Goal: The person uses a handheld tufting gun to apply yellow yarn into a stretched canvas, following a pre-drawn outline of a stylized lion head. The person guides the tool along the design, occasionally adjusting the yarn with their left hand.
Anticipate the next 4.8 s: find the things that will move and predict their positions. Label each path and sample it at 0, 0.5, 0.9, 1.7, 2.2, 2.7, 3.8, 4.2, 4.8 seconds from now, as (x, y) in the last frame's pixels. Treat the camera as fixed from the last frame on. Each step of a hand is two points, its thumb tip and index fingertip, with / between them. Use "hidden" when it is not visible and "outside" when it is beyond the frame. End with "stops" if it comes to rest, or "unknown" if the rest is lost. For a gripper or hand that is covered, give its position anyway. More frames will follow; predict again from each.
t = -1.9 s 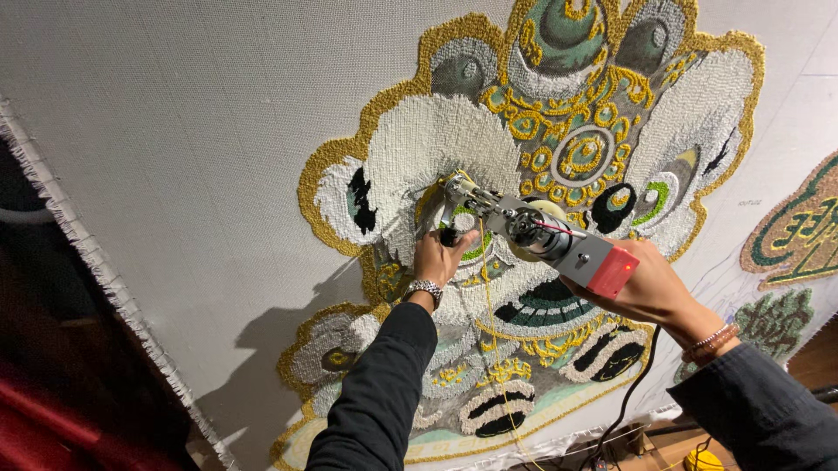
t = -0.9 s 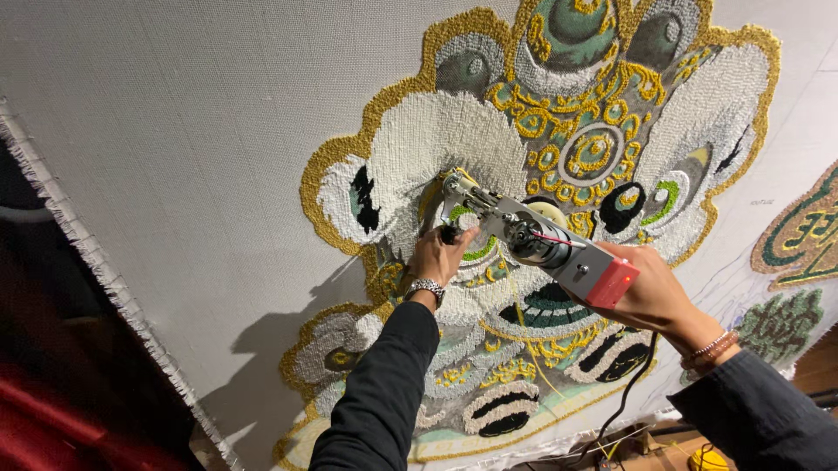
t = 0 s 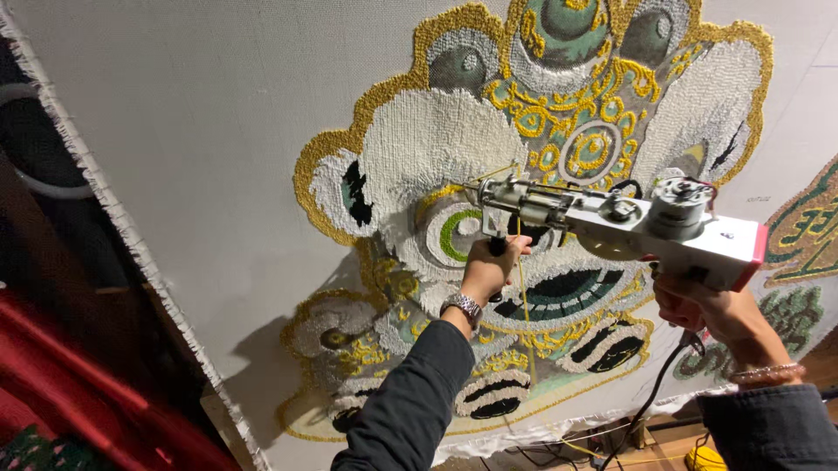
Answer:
grey and red tufting gun: (628, 228) (538, 251) (430, 272) (402, 309) (415, 316) (530, 355) (486, 343) (471, 360) (568, 326)
yellow yarn strand: (526, 321) (526, 321) (526, 321) (526, 321) (526, 321) (463, 392) outside outside outside
left hand: (524, 239)/(528, 245) (459, 275)/(469, 280) (376, 305)/(384, 302) (352, 333)/(366, 334) (361, 340)/(374, 340) (456, 330)/(463, 338) (447, 345)/(448, 351) (431, 346)/(433, 353) (500, 338)/(507, 341)
right hand: (661, 281)/(649, 262) (632, 262)/(564, 274) (476, 200)/(471, 197) (457, 230)/(463, 209) (448, 309)/(446, 265) (471, 415)/(461, 364) (788, 236)/(730, 229) outside/(815, 141) (682, 412)/(634, 370)

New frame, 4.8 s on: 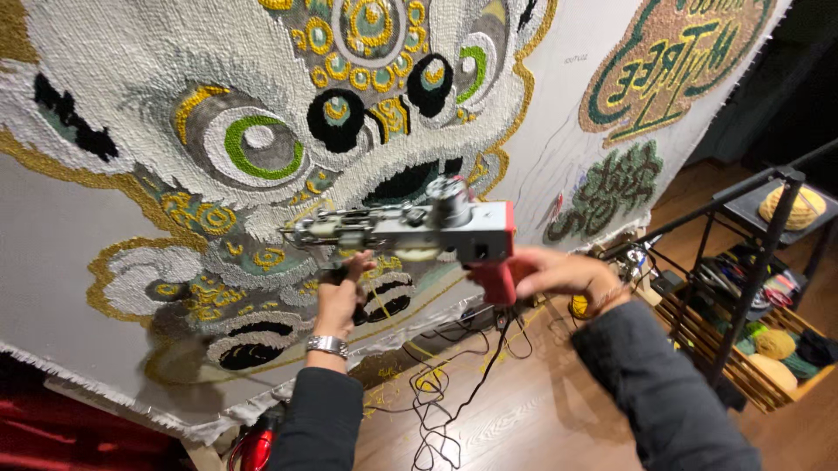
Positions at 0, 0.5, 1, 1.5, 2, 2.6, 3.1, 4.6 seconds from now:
grey and red tufting gun: (416, 232) (495, 237) (520, 223) (506, 202) (511, 198) (537, 198) (580, 155) (606, 94)
left hand: (358, 259)/(369, 259) (420, 269)/(428, 262) (446, 252)/(452, 249) (431, 232)/(439, 227) (434, 227)/(429, 238) (467, 202)/(455, 212) (499, 167)/(487, 176) (514, 124)/(508, 130)
right hand: (512, 288)/(479, 260) (536, 269)/(534, 266) (567, 248)/(564, 239) (553, 226)/(552, 223) (552, 225)/(548, 228) (565, 236)/(547, 242) (603, 194)/(599, 202) (640, 125)/(621, 137)

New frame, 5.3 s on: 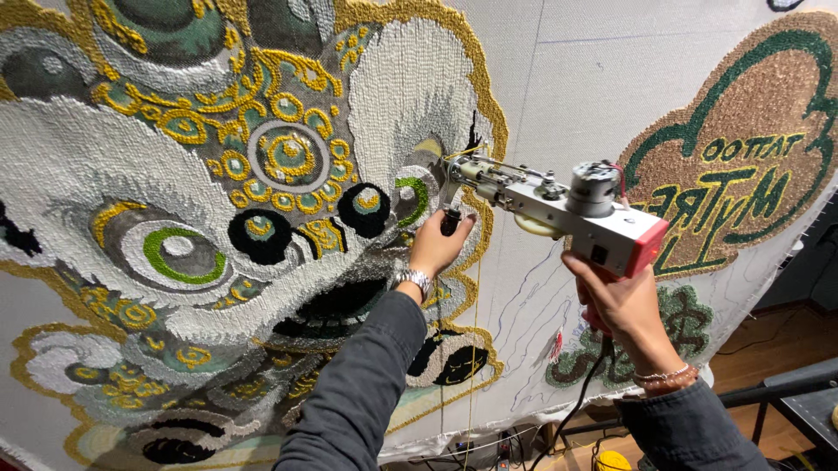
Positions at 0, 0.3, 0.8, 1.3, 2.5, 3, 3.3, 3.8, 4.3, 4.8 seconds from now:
grey and red tufting gun: (560, 212) (539, 208) (531, 201) (528, 194) (526, 199) (521, 203) (519, 203) (517, 203) (520, 197) (522, 196)
left hand: (471, 219)/(461, 228) (450, 210)/(441, 214) (445, 203)/(432, 210) (439, 197)/(422, 202) (435, 194)/(420, 197) (434, 195)/(419, 194) (433, 196)/(419, 189) stops
right hand: (568, 259)/(576, 272) (539, 255)/(558, 221) (542, 254)/(554, 205) (546, 254)/(559, 203) (545, 253)/(553, 224) (543, 256)/(554, 241) (551, 252)/(566, 243) (555, 253)/(557, 227) (561, 248)/(573, 220) (568, 236)/(566, 198)

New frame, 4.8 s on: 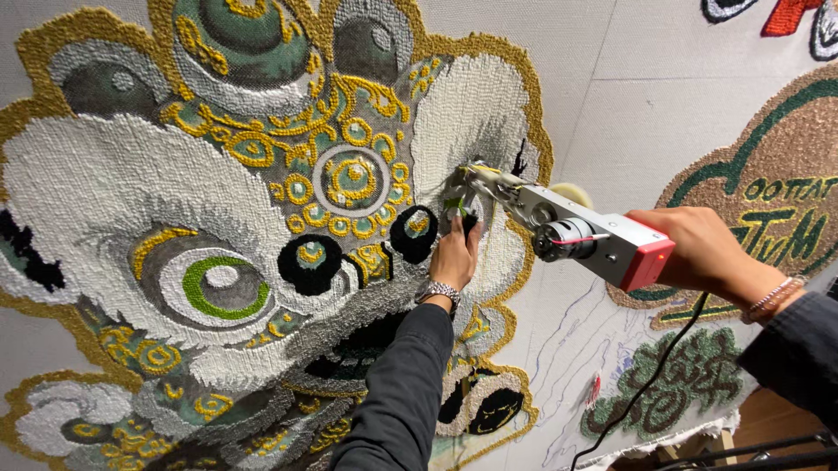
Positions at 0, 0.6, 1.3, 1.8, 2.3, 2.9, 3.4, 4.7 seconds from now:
grey and red tufting gun: (570, 225) (564, 228) (581, 227) (653, 232) (648, 275) (648, 292) (635, 298) (638, 298)
left hand: (477, 224)/(459, 216) (472, 234)/(455, 220) (498, 238)/(471, 242) (543, 240)/(534, 249) (549, 264)/(526, 268) (474, 207)/(466, 184) (496, 197)/(484, 202) (469, 184)/(457, 185)
right hand: (624, 262)/(619, 226) (633, 243)/(616, 205) (656, 241)/(628, 201) (684, 298)/(676, 288) (657, 343)/(632, 319) (655, 363)/(631, 338) (643, 368)/(630, 362) (648, 368)/(638, 366)

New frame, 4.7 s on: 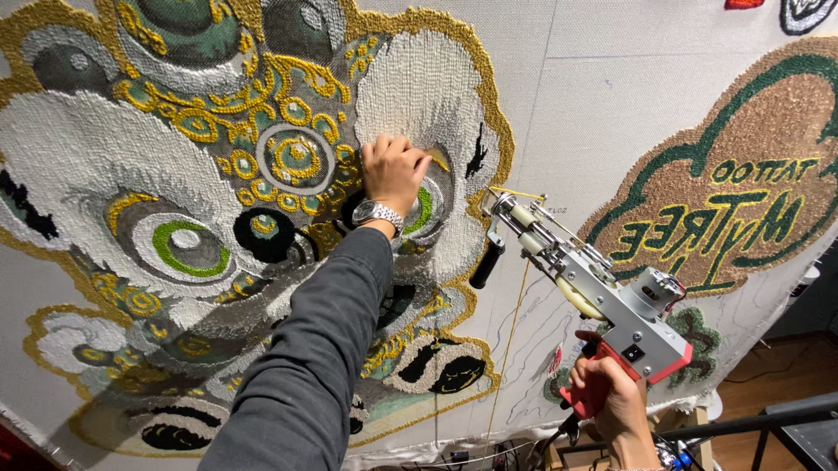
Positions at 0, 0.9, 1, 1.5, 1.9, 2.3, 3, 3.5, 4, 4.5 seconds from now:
grey and red tufting gun: (596, 288) (581, 255) (579, 252) (582, 248) (581, 242) (577, 236) (553, 209) (533, 207) (527, 209) (525, 212)
left hand: (431, 158)/(420, 158) (499, 256)/(499, 252) (499, 256)/(496, 253) (496, 259)/(490, 262) (495, 250)/(489, 257) (494, 247)/(478, 251) (453, 215)/(454, 216) (447, 209)/(442, 202) (441, 204)/(434, 196) (440, 210)/(431, 194)
right hand: (593, 360)/(585, 356) (601, 329)/(578, 304) (602, 324)/(581, 304) (602, 324)/(578, 298) (600, 320)/(578, 293) (596, 308)/(576, 286) (562, 270)/(576, 252) (554, 265)/(561, 236) (554, 265)/(570, 254) (554, 264)/(561, 247)

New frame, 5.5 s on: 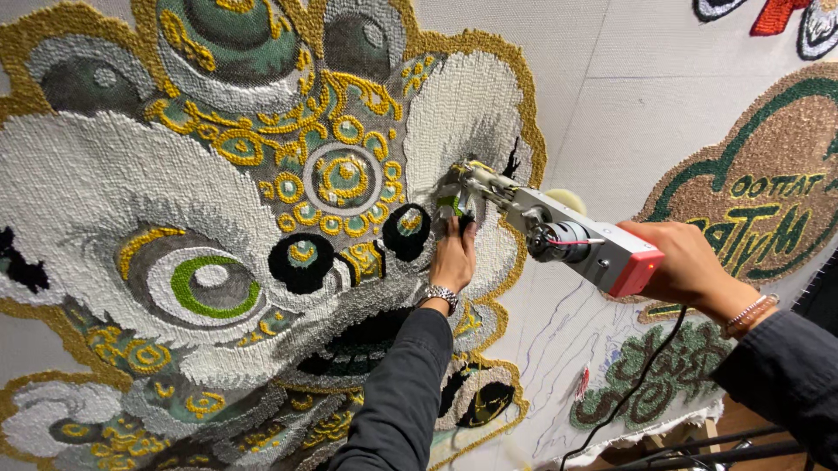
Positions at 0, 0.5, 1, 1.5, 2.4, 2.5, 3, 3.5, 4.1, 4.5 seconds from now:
grey and red tufting gun: (560, 228) (566, 225) (566, 224) (568, 231) (666, 249) (665, 257) (646, 283) (641, 294) (635, 295) (628, 298)
left hand: (469, 225)/(452, 216) (473, 230)/(452, 217) (475, 225)/(451, 216) (480, 234)/(454, 233) (556, 248)/(532, 251) (522, 214)/(495, 211) (479, 189)/(471, 192) (486, 210)/(477, 214) (490, 209)/(481, 217) (490, 192)/(485, 202)
right hand: (612, 275)/(613, 240) (622, 259)/(614, 217) (633, 245)/(614, 205) (641, 251)/(612, 203) (690, 331)/(662, 298) (684, 336)/(656, 305) (657, 359)/(635, 334) (646, 367)/(639, 377) (645, 369)/(630, 355) (643, 377)/(633, 369)

